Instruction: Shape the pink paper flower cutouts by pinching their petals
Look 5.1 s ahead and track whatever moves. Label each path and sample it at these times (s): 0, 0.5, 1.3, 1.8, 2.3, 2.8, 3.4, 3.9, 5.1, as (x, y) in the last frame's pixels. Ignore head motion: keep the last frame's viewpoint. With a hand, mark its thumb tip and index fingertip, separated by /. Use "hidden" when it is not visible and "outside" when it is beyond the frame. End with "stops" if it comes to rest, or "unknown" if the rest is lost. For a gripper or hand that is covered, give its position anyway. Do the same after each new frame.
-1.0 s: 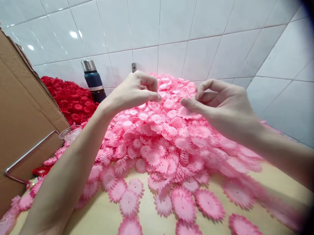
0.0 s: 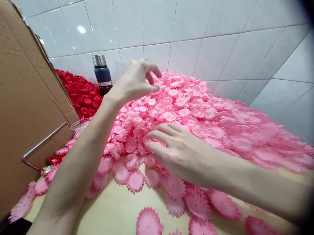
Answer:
pink paper flower cutout: (149, 223) (149, 223) (149, 223) (145, 216) (192, 140) (201, 115) (184, 127) (178, 129) (177, 136)
pink paper flower cutout: (135, 181) (133, 179) (171, 114) hidden hidden hidden hidden hidden hidden
left hand: (161, 89)/(162, 86) (164, 90)/(160, 93) (164, 120)/(170, 110) (173, 98)/(151, 103) (215, 88)/(192, 99) (198, 132)/(186, 116) (177, 136)/(178, 113) (175, 135)/(169, 125) (176, 142)/(173, 126)
right hand: (156, 151)/(153, 154) (138, 188)/(141, 193) (177, 115)/(182, 104) outside (191, 145)/(187, 133) (208, 111)/(220, 101) (190, 134)/(186, 127) (188, 138)/(180, 121) (180, 147)/(179, 132)

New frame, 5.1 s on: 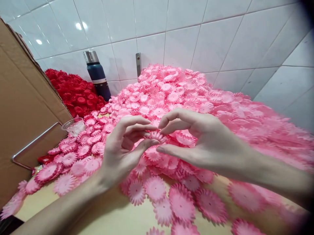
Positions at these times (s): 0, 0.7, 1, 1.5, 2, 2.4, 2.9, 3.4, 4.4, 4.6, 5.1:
pink paper flower cutout stack: (182, 204) (182, 204) (182, 204) (182, 204) (169, 169) (160, 142) (154, 133) (150, 131) (145, 136) (145, 136) (150, 139)
pink paper flower cutout: (156, 136) (150, 137) (146, 133) hidden hidden hidden hidden hidden hidden hidden hidden
left hand: (158, 142)/(151, 125) (158, 137)/(152, 129) (152, 133)/(148, 125) (160, 152)/(160, 134) (143, 132)/(138, 114) (160, 156)/(162, 139) (155, 147)/(152, 126) (151, 139)/(148, 125) (154, 137)/(149, 132) (154, 136)/(151, 136) (153, 137)/(153, 146)
right hand: (162, 147)/(161, 131) (167, 140)/(158, 129) (164, 156)/(165, 151) (184, 177)/(178, 182) (185, 211)/(193, 220) (172, 145)/(169, 140) (159, 138)/(157, 135) (155, 132)/(151, 127) (159, 135)/(156, 137) (157, 134)/(155, 136) (154, 141)/(149, 136)

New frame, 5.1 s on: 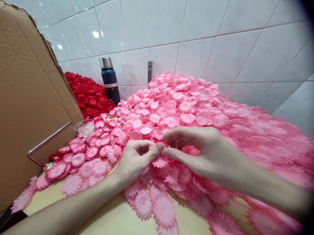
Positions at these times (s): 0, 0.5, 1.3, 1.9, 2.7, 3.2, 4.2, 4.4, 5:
pink paper flower cutout stack: (161, 148) (160, 150) (163, 150) (157, 146) (161, 150) (166, 145) (148, 140) (161, 148) (170, 148)
left hand: (165, 146)/(164, 156) (171, 155)/(172, 150) (172, 156)/(170, 158) (167, 146)/(161, 139) (171, 156)/(170, 156) (169, 148)/(173, 156) (158, 137)/(152, 141) (158, 137)/(166, 139) (173, 171)/(167, 141)
right hand: (166, 150)/(161, 145) (168, 147)/(166, 151) (187, 116)/(186, 122) (178, 133)/(185, 124) (169, 147)/(166, 146) (173, 143)/(170, 146) (176, 127)/(178, 126) (163, 151)/(167, 148) (170, 148)/(170, 142)

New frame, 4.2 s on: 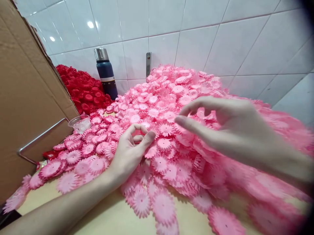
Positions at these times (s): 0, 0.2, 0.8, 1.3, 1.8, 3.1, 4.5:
pink paper flower cutout stack: (146, 136) (160, 144) (169, 144) (167, 147) (163, 147) (173, 147) (166, 146)
left hand: (156, 132)/(150, 137) (156, 132)/(165, 135) (172, 168)/(166, 136) (172, 164)/(170, 141) (171, 165)/(168, 139) stops
right hand: (176, 121)/(178, 121) (162, 147)/(166, 144) (169, 144)/(169, 138) (168, 144)/(166, 139) (182, 148)/(167, 148) (173, 148)/(169, 141) (173, 144)/(173, 145)

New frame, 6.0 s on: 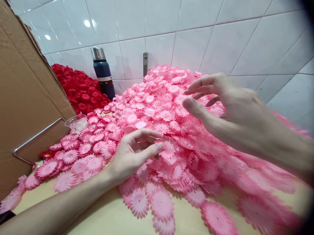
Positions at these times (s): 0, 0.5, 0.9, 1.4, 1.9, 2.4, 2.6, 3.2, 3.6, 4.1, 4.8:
pink paper flower cutout stack: (164, 146) (165, 141) (165, 144) (163, 143) (159, 142) (157, 138) (156, 140) (159, 143) (152, 142) stops
left hand: (165, 149)/(162, 139) (159, 141)/(160, 137) (163, 148)/(162, 138) (156, 140)/(160, 136) (163, 149)/(162, 140) (159, 141)/(154, 138) (159, 143)/(155, 136) (164, 147)/(160, 140) (162, 145)/(157, 138) (157, 137)/(152, 149) (162, 144)/(159, 145)
right hand: (181, 100)/(186, 94) (166, 142)/(166, 136) (167, 139)/(170, 137) (164, 145)/(166, 139) (161, 141)/(163, 142) (162, 136)/(162, 141) (162, 138)/(163, 142) (181, 103)/(185, 96) (166, 129)/(167, 125) (150, 144)/(150, 136) (157, 139)/(155, 140)

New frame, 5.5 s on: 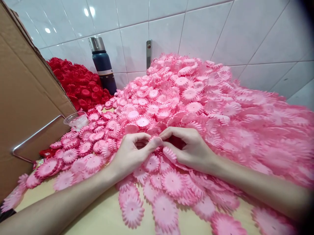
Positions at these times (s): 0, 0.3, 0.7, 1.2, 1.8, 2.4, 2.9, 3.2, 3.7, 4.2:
left hand: (163, 142)/(157, 151) (165, 147)/(159, 147) (163, 145)/(155, 150) (163, 139)/(151, 150) (167, 147)/(152, 152) (158, 134)/(141, 151) (167, 145)/(153, 155) (167, 147)/(157, 154) (164, 141)/(146, 156) (166, 145)/(153, 151)
right hand: (160, 142)/(159, 143) (162, 136)/(163, 138) (173, 117)/(176, 119) (165, 130)/(164, 135) (162, 133)/(163, 136) (161, 139)/(168, 133) (164, 137)/(164, 139) (170, 119)/(172, 122) (157, 149)/(159, 136) (163, 134)/(169, 141)

